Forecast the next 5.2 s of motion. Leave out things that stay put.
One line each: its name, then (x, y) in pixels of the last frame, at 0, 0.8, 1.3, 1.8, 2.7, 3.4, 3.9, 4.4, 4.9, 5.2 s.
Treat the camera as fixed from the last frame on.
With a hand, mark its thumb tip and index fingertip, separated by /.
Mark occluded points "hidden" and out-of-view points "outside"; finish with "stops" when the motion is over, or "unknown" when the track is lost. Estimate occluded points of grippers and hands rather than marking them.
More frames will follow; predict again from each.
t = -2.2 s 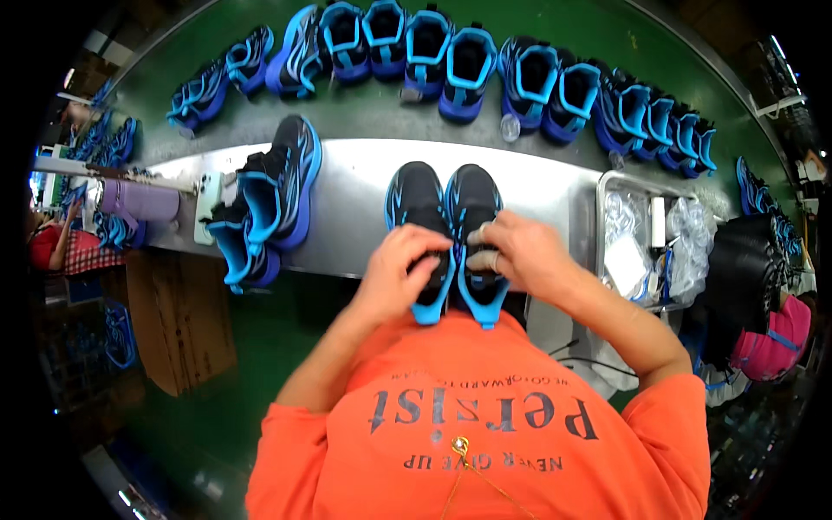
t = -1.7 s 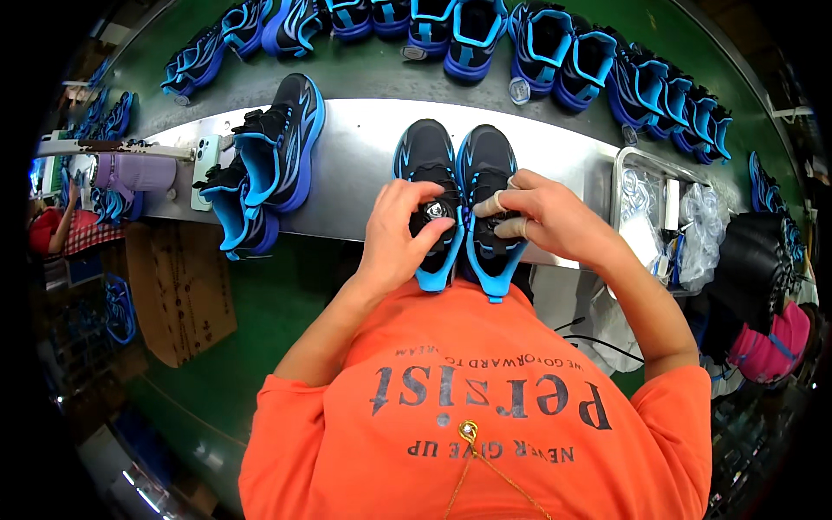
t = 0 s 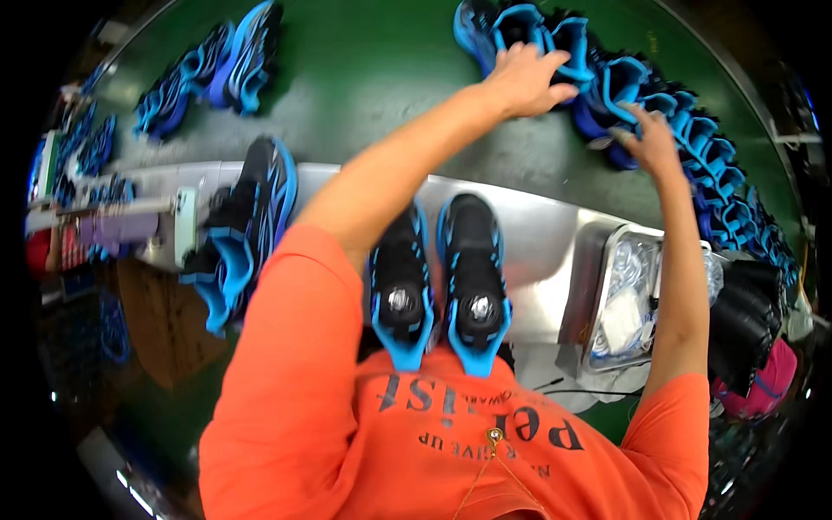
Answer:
black and blue sneaker: (402, 283) (404, 256) (403, 258) (411, 265) (417, 272) (417, 276) (417, 290) (417, 290) (427, 290) (427, 290)
black and blue sneaker: (474, 283) (474, 283) (474, 283) (474, 283) (474, 283) (474, 283) (484, 286) (484, 282) (483, 276) (486, 271)
black and blue sneaker: (484, 34) (464, 104) stops
black and blue sneaker: (523, 32) (527, 101) stops
black and blue sneaker: (567, 49) (579, 132) stops
black and blue sneaker: (614, 94) (621, 159) stops
black and blue sneaker: (654, 110) (659, 159) stops
black and blue sneaker: (680, 117) (684, 175) stops
left hand: (569, 93)/(562, 58) (400, 320)/(418, 316) (405, 322)/(417, 318) (408, 325)/(422, 321) (421, 320)/(421, 324) (422, 323)/(433, 328) (455, 368)/(461, 344) (451, 364)/(457, 337) (487, 320)/(500, 319) (494, 319)/(490, 319)
right hand: (615, 132)/(624, 107) (414, 296)/(393, 283) (406, 306)/(395, 280) (415, 306)/(409, 281) (420, 264)/(407, 251) (425, 306)/(423, 278) (496, 322)/(474, 288) (487, 317)/(479, 287) (509, 281)/(500, 246) (512, 282)/(502, 246)

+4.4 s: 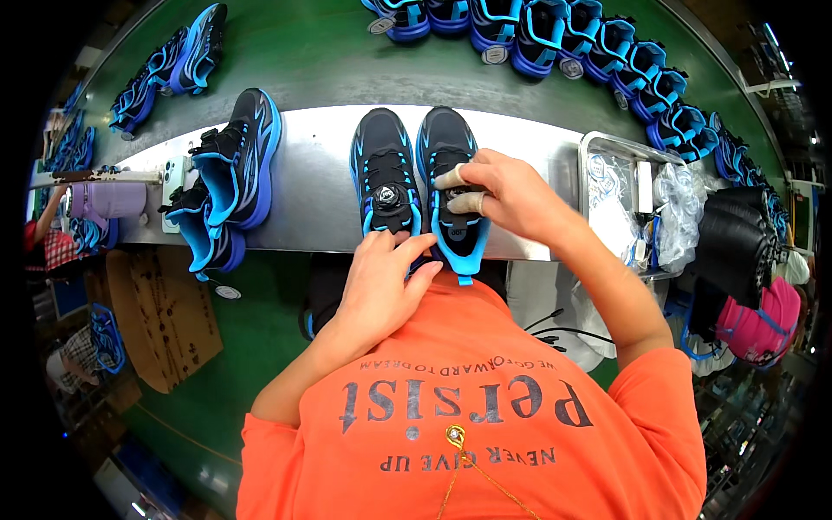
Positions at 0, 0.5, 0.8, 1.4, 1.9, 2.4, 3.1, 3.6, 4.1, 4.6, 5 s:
black and blue sneaker: (385, 186) (393, 178) (393, 178) (393, 178) (393, 178) (393, 178) (393, 178) (393, 178) (390, 173) (222, 41) (221, 35)
black and blue sneaker: (452, 190) (452, 187) (453, 184) (445, 188) (449, 192) (459, 180) (459, 186) (460, 190) (462, 183) (254, 9) (272, 10)
black and blue sneaker: (400, 16) (400, 16) (400, 16) (400, 16) (400, 16) (400, 16) (400, 16) (400, 16) (400, 16) (400, 16) outside
black and blue sneaker: (447, 14) (447, 14) (447, 14) (447, 14) (447, 14) (447, 14) (447, 14) (447, 14) (447, 14) (447, 14) outside
left hand: (429, 265)/(431, 237) (457, 210)/(473, 220) (466, 216)/(464, 224) (454, 220)/(460, 229) (465, 228)/(470, 235) (478, 191)/(454, 183) (463, 207)/(467, 174) (463, 273)/(468, 251) (450, 256)/(450, 232) (254, 7)/outside (373, 34)/(358, 26)
right hand: (458, 212)/(446, 183) (476, 181)/(462, 151) (479, 182)/(464, 150) (453, 208)/(442, 189) (638, 206)/(648, 193) (505, 212)/(507, 153) (466, 227)/(459, 161) (466, 207)/(466, 182) (620, 192)/(630, 179) (453, 64)/(449, 45) (387, 20)/(398, 7)

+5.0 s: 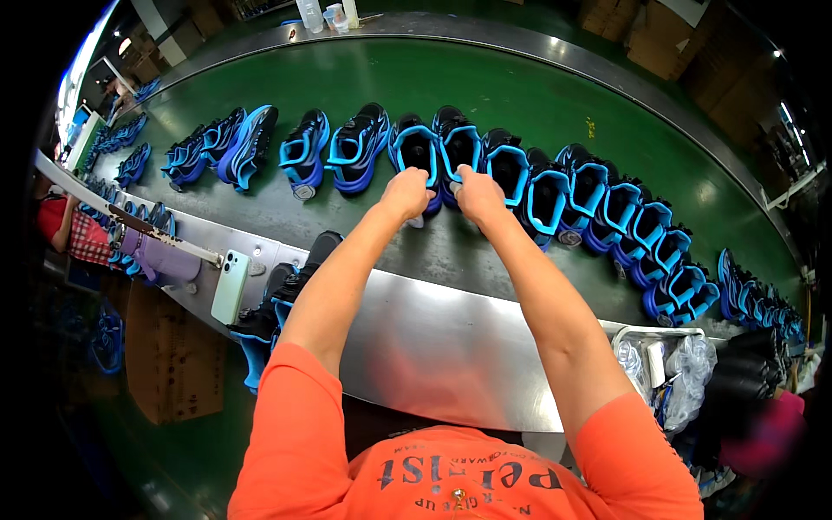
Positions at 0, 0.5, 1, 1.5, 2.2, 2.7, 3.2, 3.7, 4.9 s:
black and blue sneaker: (413, 156) (434, 369) (438, 385) (432, 372) (438, 377) (439, 374) (444, 380) stops
black and blue sneaker: (458, 149) (491, 368) (495, 374) (498, 369) (491, 375) (496, 377) (497, 380) stops
left hand: (433, 198)/(420, 185) (433, 444)/(427, 429) (438, 396)/(450, 378) (430, 413)/(454, 393) (435, 392)/(441, 387) (453, 403)/(453, 401) (451, 399)/(462, 379) (496, 431)/(497, 425) (487, 430)/(492, 422)
right hand: (448, 189)/(460, 175) (494, 447)/(494, 424) (503, 386)/(499, 360) (498, 420)/(485, 395) (492, 415)/(479, 402) (499, 404)/(499, 387) (493, 415)/(497, 390) (502, 408)/(503, 387) (500, 401)/(505, 377)

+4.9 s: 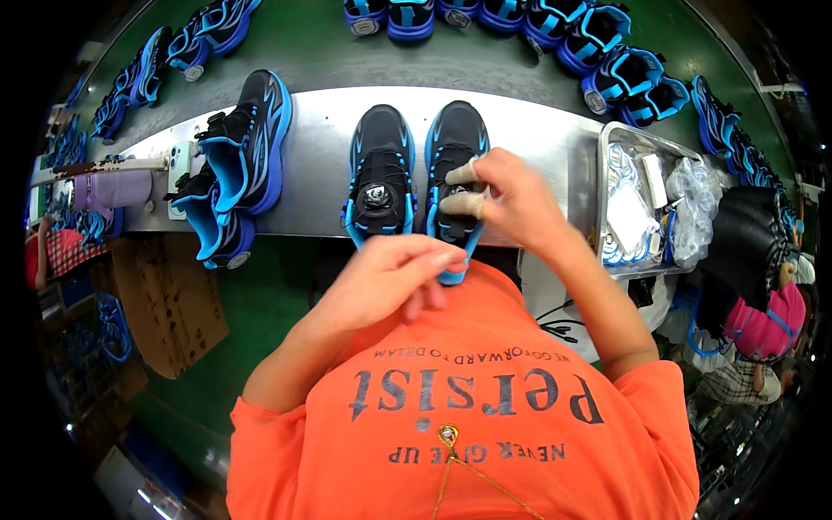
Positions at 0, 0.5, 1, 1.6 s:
black and blue sneaker: (381, 185) (385, 202) (382, 197) (380, 198)
left hand: (439, 239)/(447, 232) (388, 213)/(388, 175) (378, 207)/(377, 160) (384, 218)/(384, 171)
right hand: (454, 205)/(455, 173) (354, 144)/(355, 116) (360, 147)/(352, 119) (365, 142)/(351, 120)

